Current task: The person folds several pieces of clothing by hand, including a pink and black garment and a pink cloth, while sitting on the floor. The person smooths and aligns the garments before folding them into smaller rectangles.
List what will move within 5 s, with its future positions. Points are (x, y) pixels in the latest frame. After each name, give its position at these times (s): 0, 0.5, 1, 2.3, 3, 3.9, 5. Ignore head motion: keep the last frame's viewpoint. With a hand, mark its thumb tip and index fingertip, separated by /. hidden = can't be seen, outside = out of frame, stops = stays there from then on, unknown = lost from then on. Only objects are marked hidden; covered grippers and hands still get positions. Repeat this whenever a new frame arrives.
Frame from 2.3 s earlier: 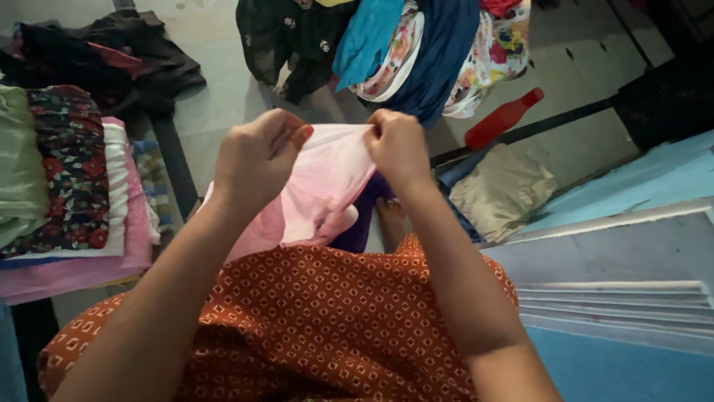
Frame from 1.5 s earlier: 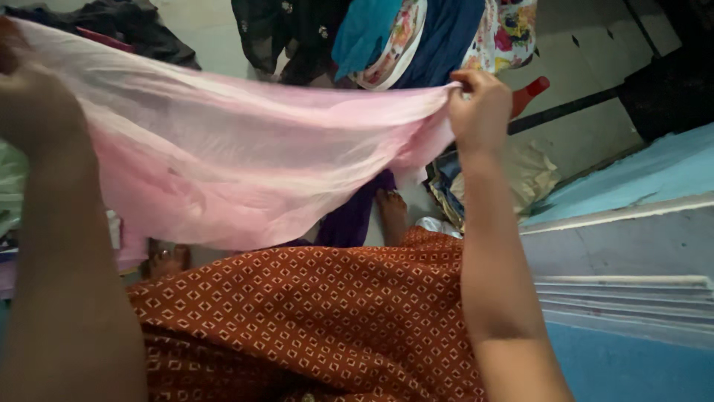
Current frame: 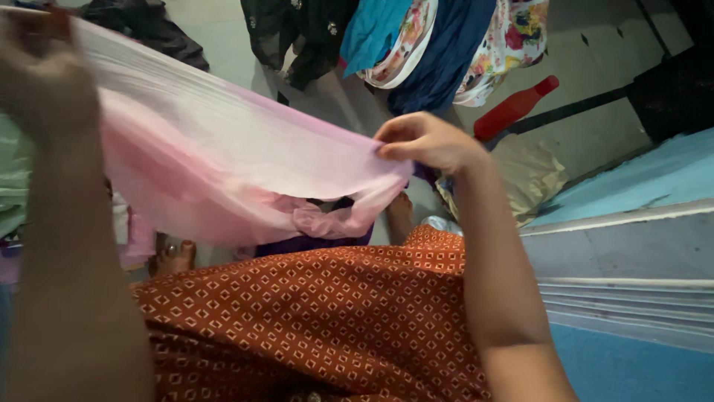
sheer light pink cloth: (234, 168) (276, 197) (335, 207) (332, 156) (302, 214) (257, 175) (309, 214)
left hand: (67, 40)/(53, 44) (189, 63)/(155, 43) (348, 143)/(349, 136) (258, 107)/(260, 103) (317, 141)/(310, 134) (139, 52)/(134, 55) (357, 145)/(345, 149)
right hand: (384, 156)/(375, 150) (397, 102)/(398, 100) (353, 133)/(357, 123) (466, 93)/(460, 84) (348, 158)/(336, 128) (484, 99)/(482, 93) (356, 147)/(356, 138)

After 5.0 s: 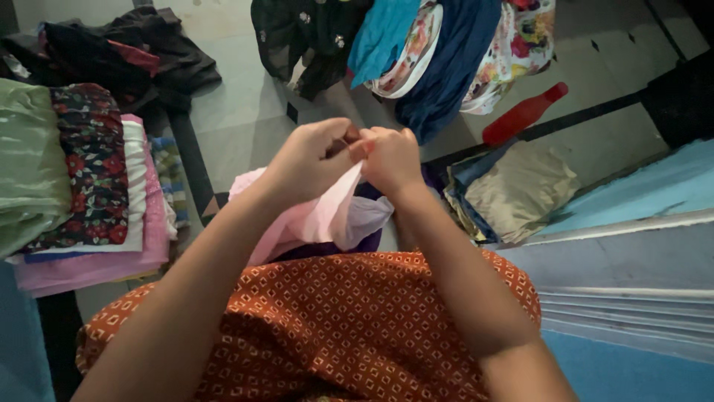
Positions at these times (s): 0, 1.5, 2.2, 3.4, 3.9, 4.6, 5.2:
sheer light pink cloth: (318, 214) (346, 203) (342, 199) (332, 211) stops
left hand: (364, 146)/(353, 150) (364, 151)/(360, 143) (339, 134)/(341, 128) (352, 143)/(351, 136) (346, 134)/(346, 129) (356, 138)/(356, 133) (347, 129)/(351, 136)
right hand: (364, 149)/(364, 140) (368, 133)/(362, 132) (372, 146)/(373, 141) (357, 130)/(358, 131) (363, 127)/(367, 129) (365, 126)/(365, 132) (357, 134)/(358, 135)

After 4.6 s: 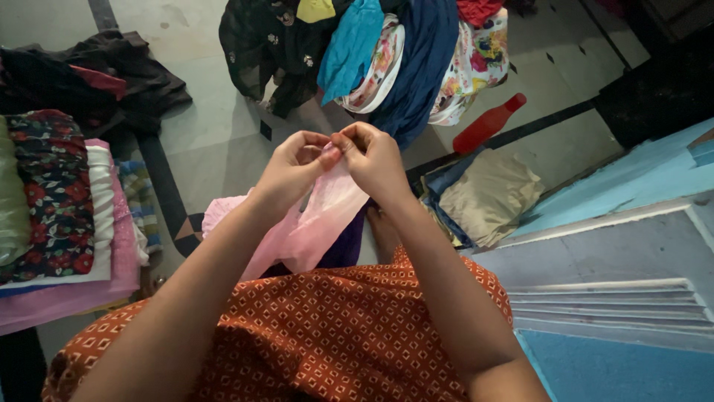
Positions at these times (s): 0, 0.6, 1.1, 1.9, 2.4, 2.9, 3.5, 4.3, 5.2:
sheer light pink cloth: (312, 221) (310, 218) (317, 222) (303, 210) (320, 188) (318, 202) (307, 226) (351, 198) (318, 214)
left hand: (329, 150)/(329, 145) (320, 142)/(324, 149) (317, 153)/(312, 148) (302, 162)/(304, 156) (260, 145)/(260, 144) (294, 145)/(286, 147) (323, 173)/(310, 171) (277, 247)/(269, 239) (353, 165)/(351, 137)
right hand: (337, 138)/(338, 144) (330, 146)/(331, 147) (348, 141)/(350, 141) (355, 137)/(361, 140) (434, 108)/(435, 105) (406, 115)/(413, 116) (329, 173)/(324, 167) (475, 101)/(474, 95) (370, 139)/(353, 131)

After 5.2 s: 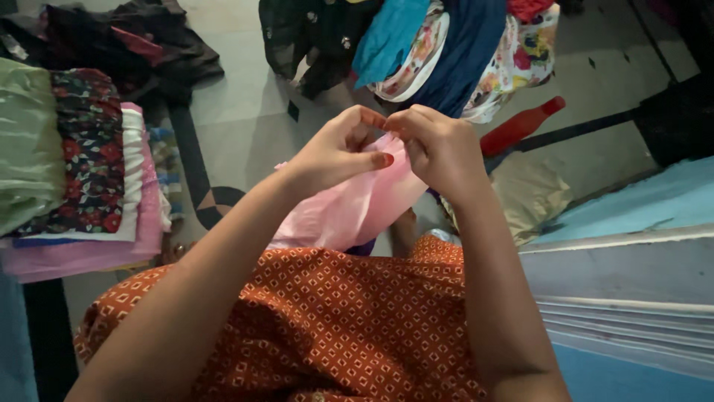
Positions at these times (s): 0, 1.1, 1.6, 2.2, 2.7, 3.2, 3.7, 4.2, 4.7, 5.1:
sheer light pink cloth: (346, 203) (337, 223) (361, 191) (359, 175) (365, 186) (371, 156) (360, 181) (337, 201) (333, 203) (339, 196)
left hand: (385, 158)/(386, 129) (345, 179)/(354, 168) (346, 187)/(337, 177) (381, 229)/(382, 235) (345, 174)/(332, 161) (379, 182)/(377, 175) (345, 168)/(341, 170) (327, 149)/(323, 157) (323, 132)/(315, 120) (288, 113)/(282, 99)
right hand: (406, 132)/(391, 122) (361, 171)/(343, 149) (402, 123)/(401, 113) (424, 116)/(422, 101) (427, 112)/(427, 100) (418, 106)/(421, 98) (420, 93)/(421, 82) (387, 133)/(381, 116) (358, 153)/(359, 151) (375, 150)/(374, 148)

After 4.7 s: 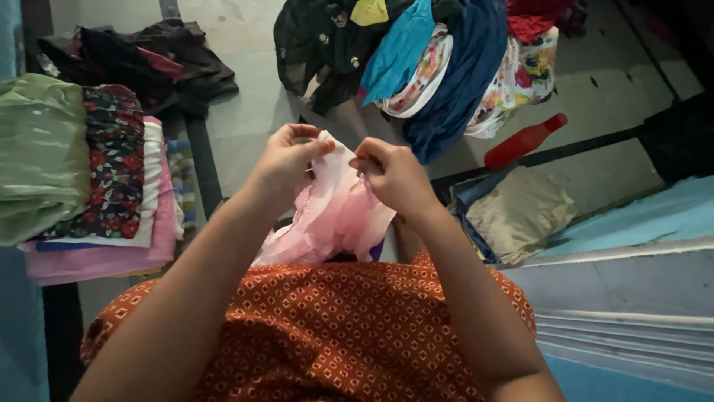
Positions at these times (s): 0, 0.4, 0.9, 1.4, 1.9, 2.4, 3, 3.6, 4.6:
sheer light pink cloth: (335, 212) (340, 205) (330, 217) (328, 230) (339, 215) (351, 222) (327, 220) (335, 219) (326, 208)
left hand: (326, 143)/(318, 131) (292, 124)/(287, 111) (322, 148)/(324, 136) (332, 175)/(345, 164) (331, 163)/(334, 154) (346, 191)/(353, 160) (236, 250)/(217, 239) (318, 201)/(313, 172) (273, 147)/(277, 149)
right hand: (359, 164)/(360, 162) (376, 161)/(375, 159) (361, 169)/(348, 146) (336, 183)/(326, 173) (353, 159)/(350, 156) (357, 178)/(362, 170) (360, 176)/(364, 168) (353, 181)/(354, 171) (366, 152)/(359, 135)

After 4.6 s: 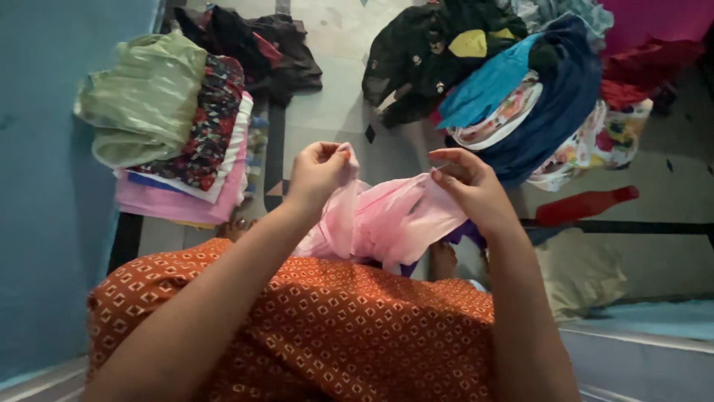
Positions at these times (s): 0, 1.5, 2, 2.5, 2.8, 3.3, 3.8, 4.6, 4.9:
sheer light pink cloth: (379, 218) (379, 249) (369, 253) (374, 239) (384, 251) (382, 248) (379, 243) stops
left hand: (347, 148)/(349, 151) (391, 189)/(394, 190) (383, 185)/(385, 185) (365, 162)/(369, 167) (406, 176)/(399, 173) (414, 164)/(406, 161) (407, 155)/(397, 153) (395, 160)/(394, 150) (406, 187)/(409, 170)
right hand: (434, 176)/(431, 158) (402, 193)/(409, 181) (390, 206)/(394, 174) (395, 202)/(399, 180) (396, 206)/(391, 194) (400, 208)/(397, 189) (409, 190)/(406, 184) (413, 182)/(413, 177) (402, 197)/(399, 169)

